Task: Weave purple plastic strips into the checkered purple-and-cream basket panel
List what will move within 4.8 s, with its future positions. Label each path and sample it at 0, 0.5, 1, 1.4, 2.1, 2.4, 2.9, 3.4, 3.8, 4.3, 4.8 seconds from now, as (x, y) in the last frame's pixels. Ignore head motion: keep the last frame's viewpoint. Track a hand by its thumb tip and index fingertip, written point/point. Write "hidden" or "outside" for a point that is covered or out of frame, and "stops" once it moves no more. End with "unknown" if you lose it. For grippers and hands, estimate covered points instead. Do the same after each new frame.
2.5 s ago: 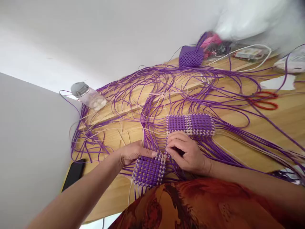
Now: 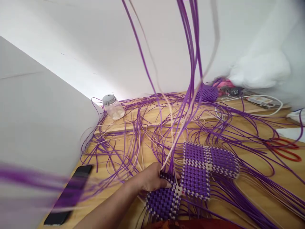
checkered purple-and-cream woven panel: (190, 178) (188, 177) (184, 177) (184, 178) (184, 177) (183, 176) (182, 177) (182, 177) stops
bunch of long purple and cream strips: (191, 102) (180, 118) (168, 136) (164, 134) (164, 136) (161, 138) (161, 138) (161, 138) (161, 138) (161, 138) (163, 140)
left hand: (172, 189)/(180, 177) (171, 187)/(178, 178) (168, 181)/(169, 174) (165, 184)/(168, 167) (163, 182)/(165, 173) (161, 177)/(160, 162) (172, 196)/(171, 193) (173, 203)/(175, 188) (171, 202)/(178, 188) (166, 194)/(168, 179) (163, 173)/(153, 179)

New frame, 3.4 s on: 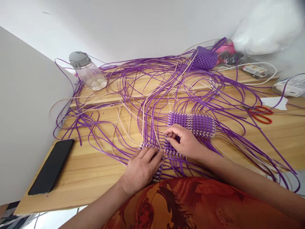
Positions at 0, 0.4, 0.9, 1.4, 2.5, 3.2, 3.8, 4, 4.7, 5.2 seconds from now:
bunch of long purple and cream strips: (151, 109) (151, 109) (151, 109) (153, 111) (163, 112) (162, 112) (161, 114) (160, 113) (156, 114) (157, 113)
left hand: (160, 164)/(163, 152) (159, 163)/(165, 152) (154, 157)/(156, 146) (152, 140)/(142, 146) (161, 152)/(160, 150) (157, 153)/(156, 149) (161, 158)/(161, 151) (160, 157)/(160, 152) (160, 151)/(160, 143) (160, 155)/(160, 146)
right hand: (170, 138)/(165, 135) (170, 145)/(171, 141) (169, 145)/(161, 142) (166, 155)/(163, 148) (162, 165)/(156, 158) (196, 118)/(188, 121) (173, 147)/(171, 129) (170, 144)/(167, 143) (167, 145)/(159, 143) (166, 146)/(161, 144)

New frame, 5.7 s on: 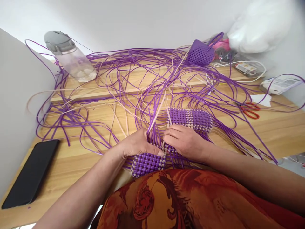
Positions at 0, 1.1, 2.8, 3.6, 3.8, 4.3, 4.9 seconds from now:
bunch of long purple and cream strips: (156, 109) (155, 111) (157, 111) (164, 112) (156, 112) (150, 111) (153, 112)
cream plastic strip: (164, 139) (181, 153) (191, 123) stops
left hand: (163, 155)/(160, 148) (162, 152)/(161, 148) (164, 151)/(163, 146) (166, 153)/(162, 146) (158, 150)/(149, 137) (137, 141)/(132, 140) (151, 136)/(152, 150)
right hand: (167, 141)/(166, 142) (167, 144)/(170, 148) (166, 143)/(164, 143) (164, 142)/(165, 142) stops

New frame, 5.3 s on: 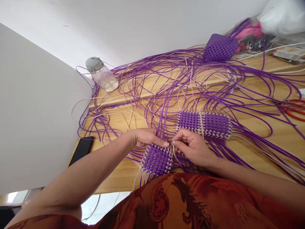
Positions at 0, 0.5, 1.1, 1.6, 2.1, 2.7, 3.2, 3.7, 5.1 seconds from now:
checkered purple-and-cream woven panel: (181, 142) (181, 145) (181, 147) (182, 148) (181, 147) (180, 149) (181, 149) (181, 149) (184, 153)
cream plastic strip: (202, 124) (201, 124) (199, 126) (207, 127) (205, 126) (201, 128) (204, 128) (202, 128) (204, 158)
left hand: (169, 144)/(171, 146) (174, 153)/(178, 147) (175, 155)/(178, 146) (174, 155)/(175, 149) (175, 156)/(178, 147) (174, 155)/(175, 150) (175, 157)/(179, 149) (175, 156)/(178, 149) (173, 155)/(172, 146)
right hand: (173, 142)/(174, 142) (174, 144)/(173, 145) (175, 148)/(173, 150) (176, 148)/(174, 149) (175, 149)/(172, 151) (171, 148)/(170, 150) (172, 149)/(170, 151) (175, 149)/(171, 151) (177, 150)/(180, 154)

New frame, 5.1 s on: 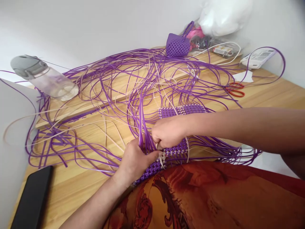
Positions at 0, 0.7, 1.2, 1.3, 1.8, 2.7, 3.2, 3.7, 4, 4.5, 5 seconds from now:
checkered purple-and-cream woven panel: (170, 146) (169, 145) (169, 145) (169, 145) (170, 145) (171, 145) (173, 144) (172, 143) stops
bunch of long purple and cream strips: (142, 114) (140, 115) (140, 116) (140, 116) (140, 115) (141, 116) (140, 116) (140, 116) (145, 114) (151, 112) (156, 112)
cream plastic strip: (187, 145) (189, 151) (189, 149) (189, 148) (189, 146) (191, 146) (194, 152) (187, 121) (182, 121) stops
left hand: (160, 152)/(157, 143) (162, 150)/(158, 142) (163, 151)/(160, 141) (164, 151)/(160, 143) (162, 149)/(160, 144) (163, 148)/(162, 146) (163, 147)/(161, 146) (162, 148)/(159, 146) (162, 145)/(161, 143) (164, 146)/(161, 144) (165, 148)/(161, 149)
right hand: (163, 146)/(166, 149) (160, 147)/(160, 148) (158, 142)/(160, 141) (157, 141)/(160, 140) (153, 140)/(154, 139) (166, 134)/(168, 136) (181, 133)/(176, 133) (174, 151)/(168, 150) (173, 152)/(165, 146) (171, 152)/(169, 150) (173, 149)/(175, 153)

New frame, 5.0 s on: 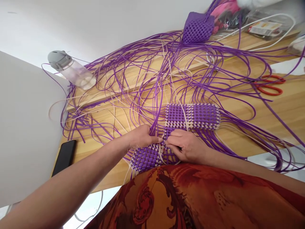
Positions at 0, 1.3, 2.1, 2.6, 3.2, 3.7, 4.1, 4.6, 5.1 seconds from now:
bunch of long purple and cream strips: (158, 106) (155, 107) (152, 108) (150, 107) stops
cream plastic strip: (185, 118) (187, 117) (175, 149) (186, 99) (178, 109) (184, 107) (184, 107) (194, 112) (164, 146)
left hand: (162, 141)/(159, 142) (163, 144)/(162, 143) (163, 144)/(158, 145) (163, 145)/(159, 143) (162, 145)/(158, 144) (163, 145)/(162, 141) (165, 147)/(164, 141) stops
right hand: (171, 144)/(172, 148) (176, 164)/(171, 152) (180, 151)/(181, 151) (161, 129)/(163, 129) (167, 138)/(163, 140) (166, 135)/(168, 138) (165, 136)/(165, 138) (176, 143)/(170, 141) (169, 141)/(168, 145)

